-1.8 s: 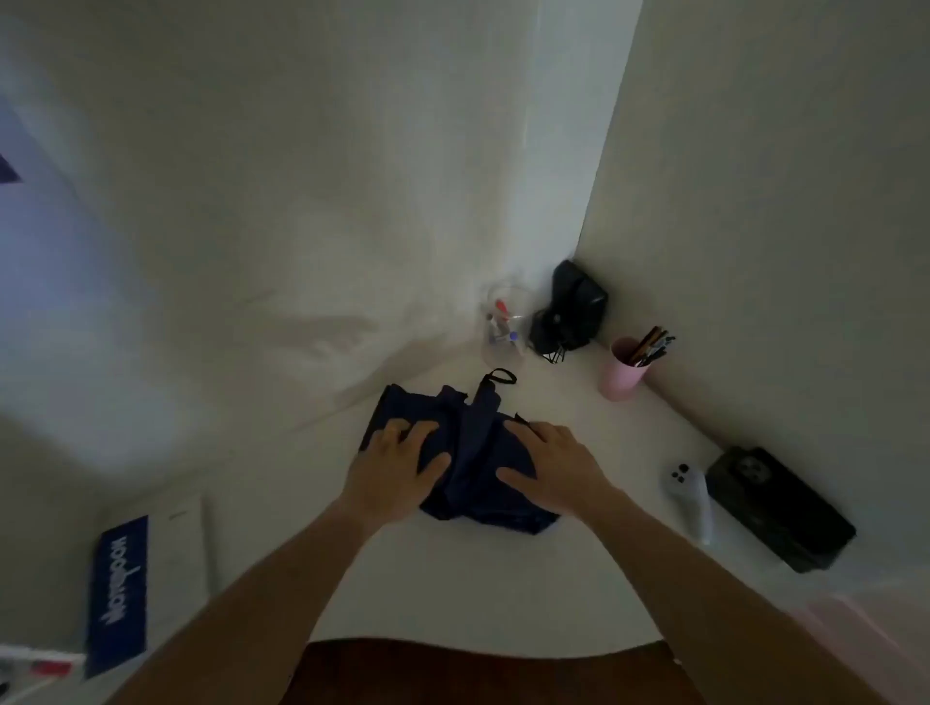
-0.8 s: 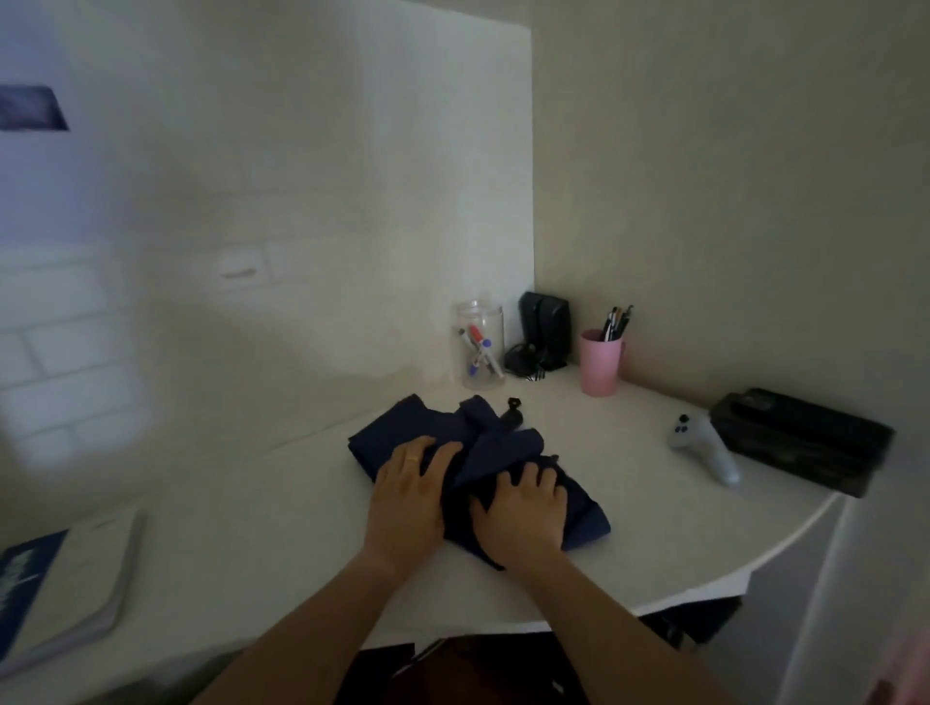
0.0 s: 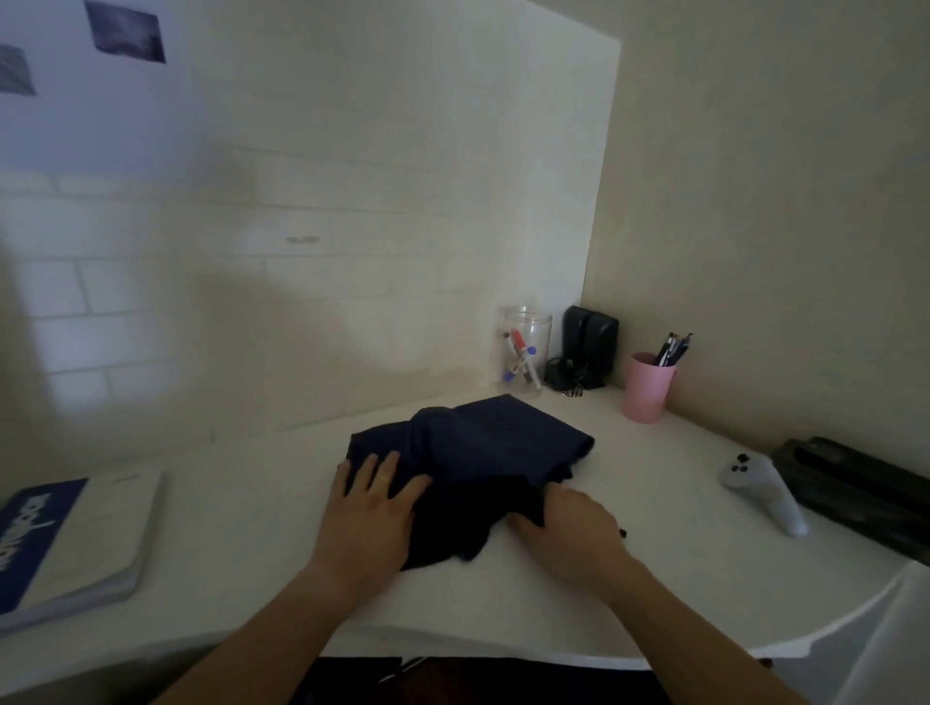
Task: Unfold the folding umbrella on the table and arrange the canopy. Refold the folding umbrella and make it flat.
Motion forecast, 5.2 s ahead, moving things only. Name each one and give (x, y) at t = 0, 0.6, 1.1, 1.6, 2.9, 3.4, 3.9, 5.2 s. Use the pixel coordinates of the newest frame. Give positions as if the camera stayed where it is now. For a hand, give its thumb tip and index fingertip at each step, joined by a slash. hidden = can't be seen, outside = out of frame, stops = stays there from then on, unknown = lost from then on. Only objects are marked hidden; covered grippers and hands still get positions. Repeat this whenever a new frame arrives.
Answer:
navy blue folding umbrella: (472, 465) (534, 303) (636, 231) (653, 213) (549, 262) (521, 395) (473, 461) (441, 400)
left hand: (411, 521)/(417, 498) (366, 438)/(360, 413) (395, 255)/(393, 232) (630, 120)/(609, 55) (549, 231)/(551, 264) (521, 270)/(492, 309) (439, 373)/(427, 392) (319, 442)/(328, 421)
right hand: (516, 506)/(536, 511) (557, 383)/(582, 376) (631, 342)/(648, 346) (638, 348)/(668, 341) (575, 377)/(605, 356) (476, 458)/(491, 468) (327, 569)/(348, 562) (505, 320)/(509, 306)

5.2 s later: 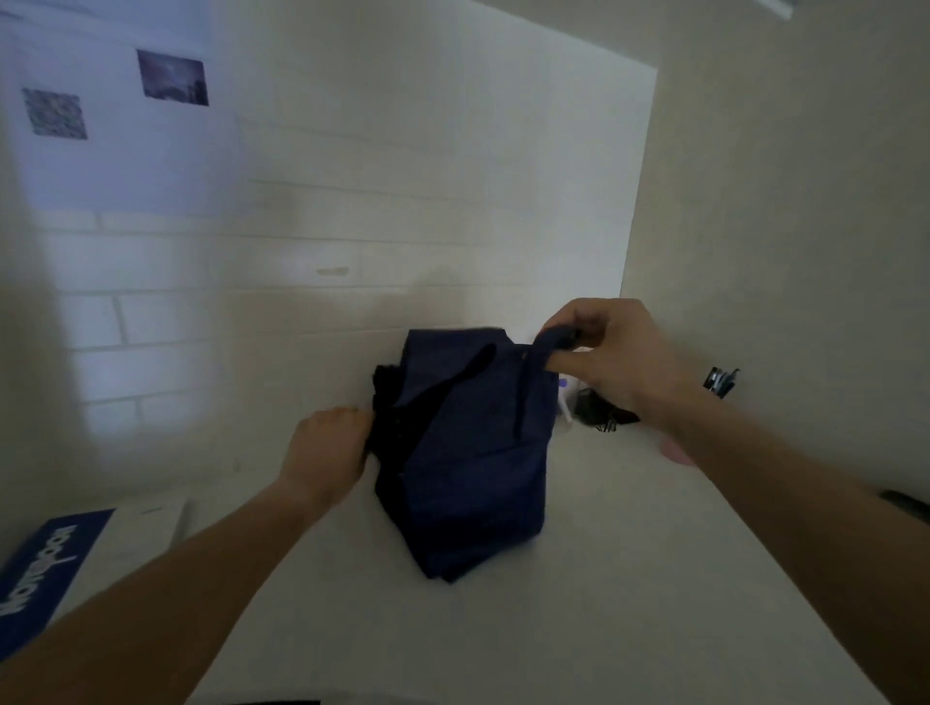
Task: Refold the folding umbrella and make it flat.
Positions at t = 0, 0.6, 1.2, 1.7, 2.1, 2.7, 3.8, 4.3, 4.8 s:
navy blue folding umbrella: (468, 443) (447, 526) (456, 546) (453, 554) (448, 559) (434, 557) (429, 576) (430, 573) (433, 554)
left hand: (341, 480)/(351, 459) (345, 523)/(352, 483) (436, 695)/(463, 659) outside/(458, 690) outside (401, 633)/(404, 612) (363, 701)/(348, 688) (401, 696)/(422, 623) (405, 660)/(404, 639)
right hand: (538, 363)/(543, 348) (502, 671)/(479, 661) (617, 674)/(598, 676) outside outside/(490, 670) (485, 509)/(495, 462) (495, 654)/(471, 640) outside (437, 681)/(425, 599)

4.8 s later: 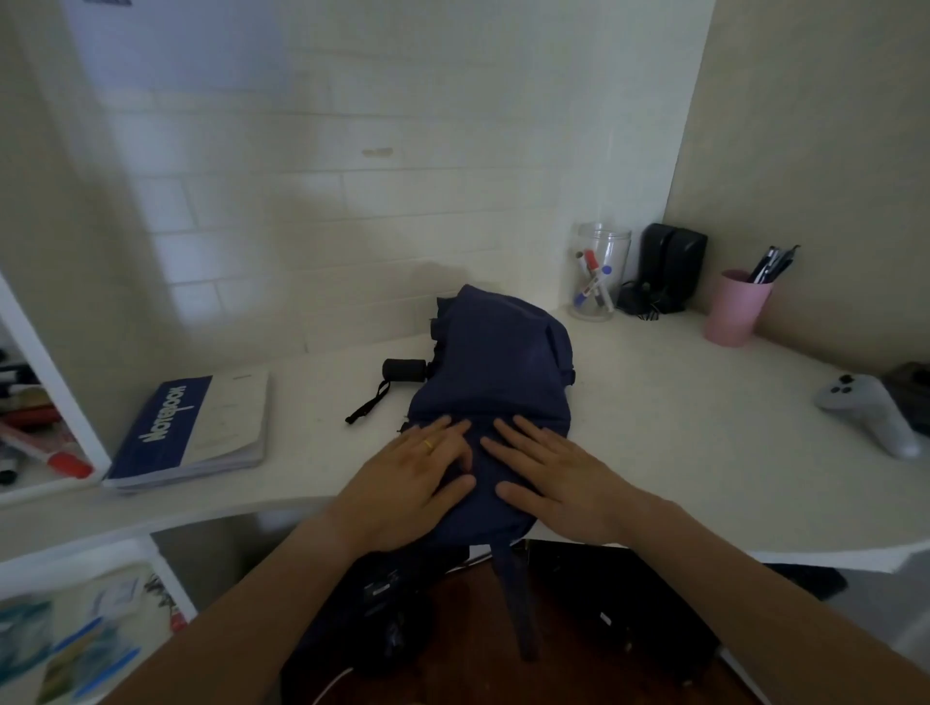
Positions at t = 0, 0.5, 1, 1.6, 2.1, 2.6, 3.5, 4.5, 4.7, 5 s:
left hand: (472, 475)/(468, 466) (473, 463)/(480, 414) (473, 461)/(464, 429) (440, 451)/(445, 442) (449, 479)/(454, 479) (486, 456)/(498, 418) (463, 458)/(482, 431) (461, 457)/(454, 426) (473, 479)/(453, 442) (492, 439)/(502, 406)
right hand: (500, 489)/(484, 439) (504, 382)/(501, 356) (517, 313)/(516, 304) (539, 454)/(524, 443) (537, 421)/(519, 423) (502, 481)/(491, 419) (513, 327)/(514, 293) (540, 444)/(520, 418) (559, 463)/(537, 458) (558, 476)/(532, 478)

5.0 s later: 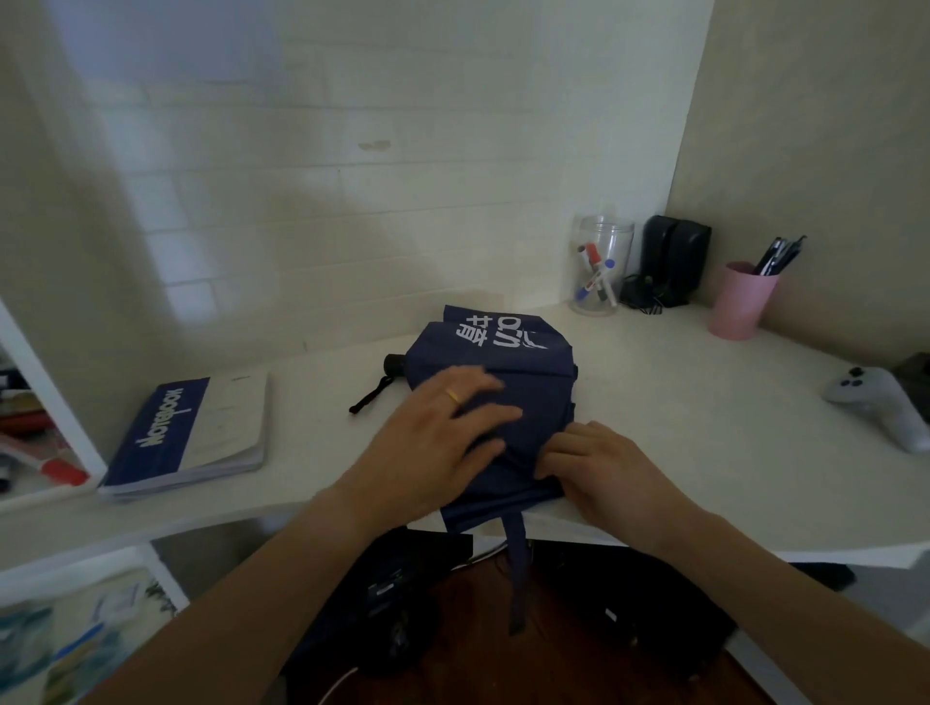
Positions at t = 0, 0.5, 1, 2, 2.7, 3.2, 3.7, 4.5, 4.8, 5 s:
navy blue folding umbrella: (501, 404) (493, 403) (491, 398) (482, 427) (487, 427) (482, 425) (488, 427) stops
left hand: (499, 440)/(508, 406) (486, 479)/(508, 442) (484, 484)/(501, 449) (463, 410)/(401, 385) (429, 415)/(442, 396) (410, 394)/(435, 388) (457, 428)/(448, 410) (420, 410)/(436, 404) (474, 434)/(466, 421) (433, 412)/(439, 430)
right hand: (566, 476)/(539, 478) (536, 322)/(531, 310) (521, 325)/(527, 318) (532, 421)/(529, 408) (533, 371)/(540, 353) (531, 405)/(548, 401) (536, 409)/(565, 390) (566, 413)/(569, 399) (535, 402)/(536, 388) (533, 421)/(535, 373)

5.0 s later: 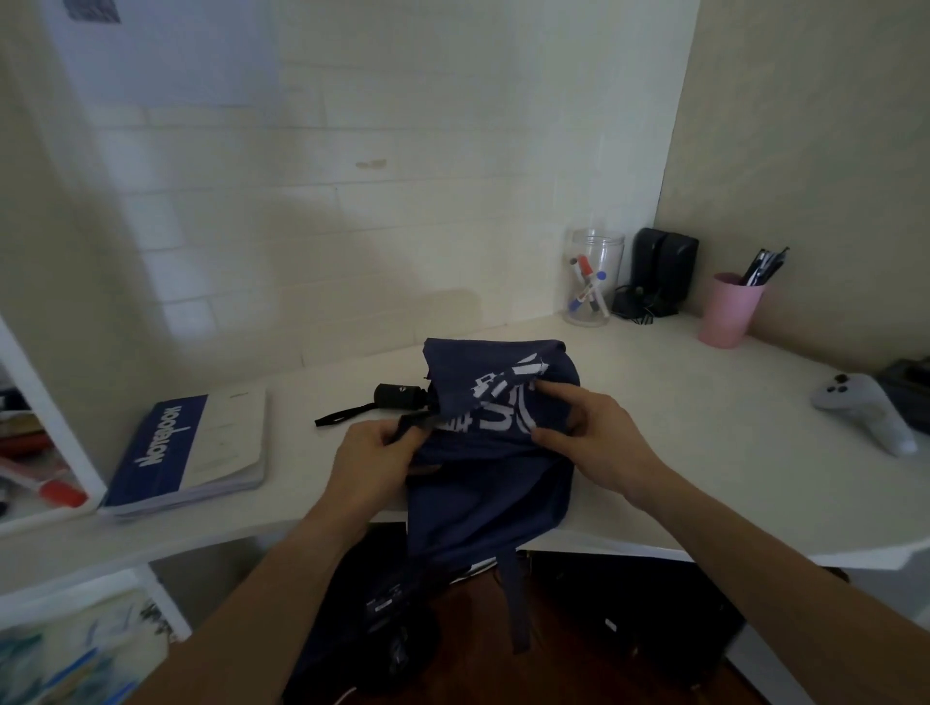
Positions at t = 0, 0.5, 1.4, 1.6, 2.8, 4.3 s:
navy blue folding umbrella: (491, 440) (494, 439) (493, 421) (499, 428) (482, 442) (474, 459)
left hand: (433, 426)/(439, 444) (417, 429)/(408, 447) (457, 459)/(486, 425) (453, 456)/(495, 420) (446, 488)/(431, 481) (430, 507)/(415, 495)
right hand: (531, 433)/(532, 385) (523, 355)/(530, 312) (451, 310)/(463, 287) (494, 352)/(494, 324) (533, 453)/(540, 411) (544, 450)/(557, 457)

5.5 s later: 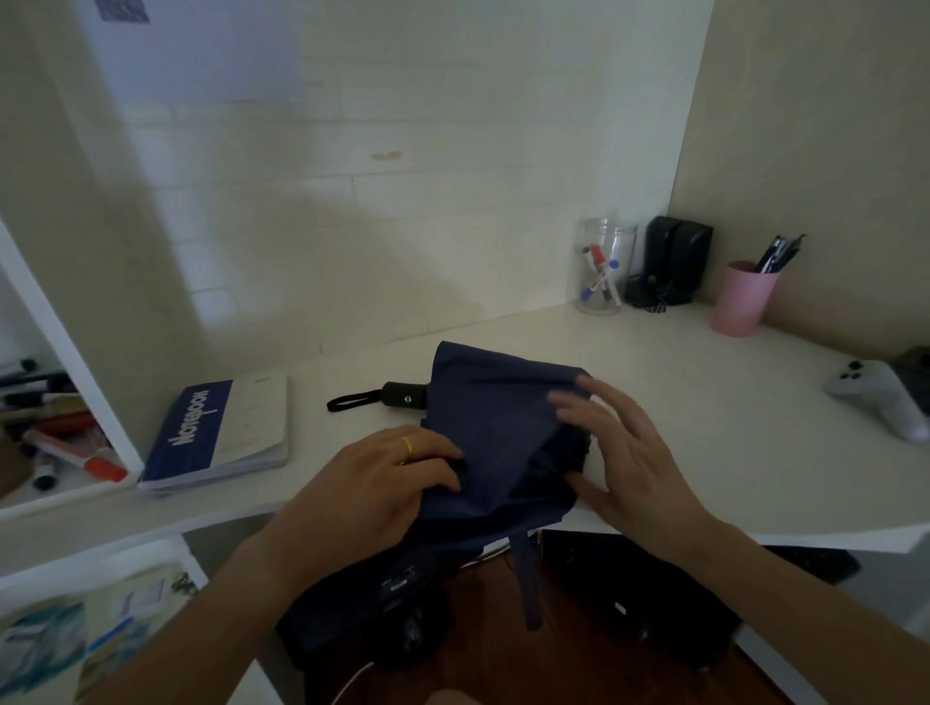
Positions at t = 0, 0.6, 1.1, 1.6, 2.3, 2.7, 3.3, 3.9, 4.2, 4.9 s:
navy blue folding umbrella: (501, 436) (500, 445) (505, 410) (509, 408) (508, 417) (500, 419) (509, 411) (509, 421) (514, 420) (513, 429)
left hand: (429, 486)/(455, 488) (474, 493)/(473, 478) (464, 466)/(480, 430) (481, 415)/(481, 372) (488, 480)/(505, 426) (488, 482)/(509, 433) (489, 485)/(487, 439) (490, 408)/(480, 428) (500, 422)/(488, 432) (497, 427)/(491, 366)
right hand: (568, 466)/(561, 418) (535, 436)/(524, 437) (540, 445)/(517, 407) (518, 478)/(501, 421) (522, 393)/(511, 348) (535, 418)/(528, 405) (534, 470)/(518, 464) (543, 426)/(533, 418) (530, 369)/(531, 327) (540, 410)/(526, 384)

